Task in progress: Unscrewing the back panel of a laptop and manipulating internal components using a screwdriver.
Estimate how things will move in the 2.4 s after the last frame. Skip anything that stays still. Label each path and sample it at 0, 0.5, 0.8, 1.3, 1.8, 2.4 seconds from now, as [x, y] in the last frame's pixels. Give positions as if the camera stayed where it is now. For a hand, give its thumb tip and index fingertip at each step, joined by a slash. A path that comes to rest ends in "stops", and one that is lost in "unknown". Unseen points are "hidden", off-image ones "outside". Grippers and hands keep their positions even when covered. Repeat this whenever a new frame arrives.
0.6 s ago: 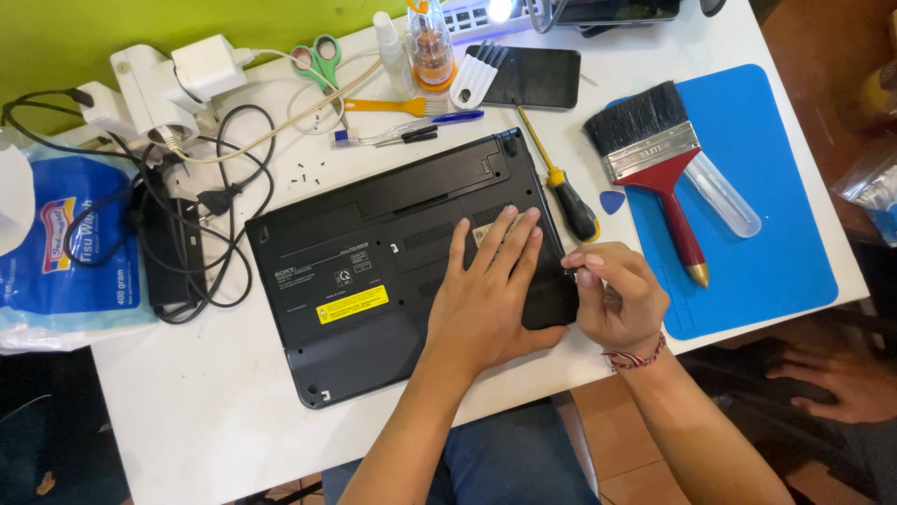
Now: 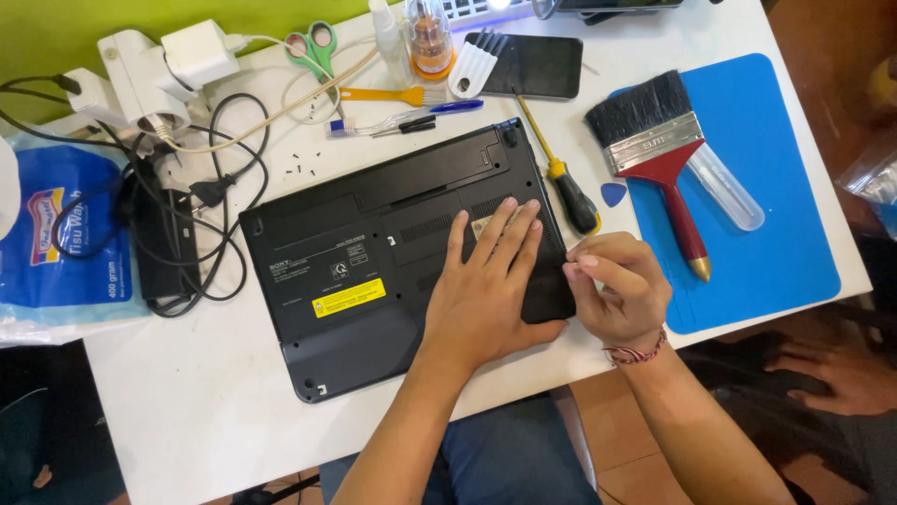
small metal precision screwdriver: [577, 264] [590, 250] [582, 255] [579, 254] [586, 255] [589, 264]
left hand: [560, 325]/[541, 224] [561, 327]/[542, 221] [560, 328]/[542, 223] [560, 328]/[541, 223] [561, 327]/[542, 224] [555, 290]/[548, 249]
right hand: [569, 257]/[582, 257] [582, 257]/[602, 235] [577, 254]/[585, 242] [579, 254]/[584, 241] [581, 252]/[594, 241] [595, 267]/[621, 253]

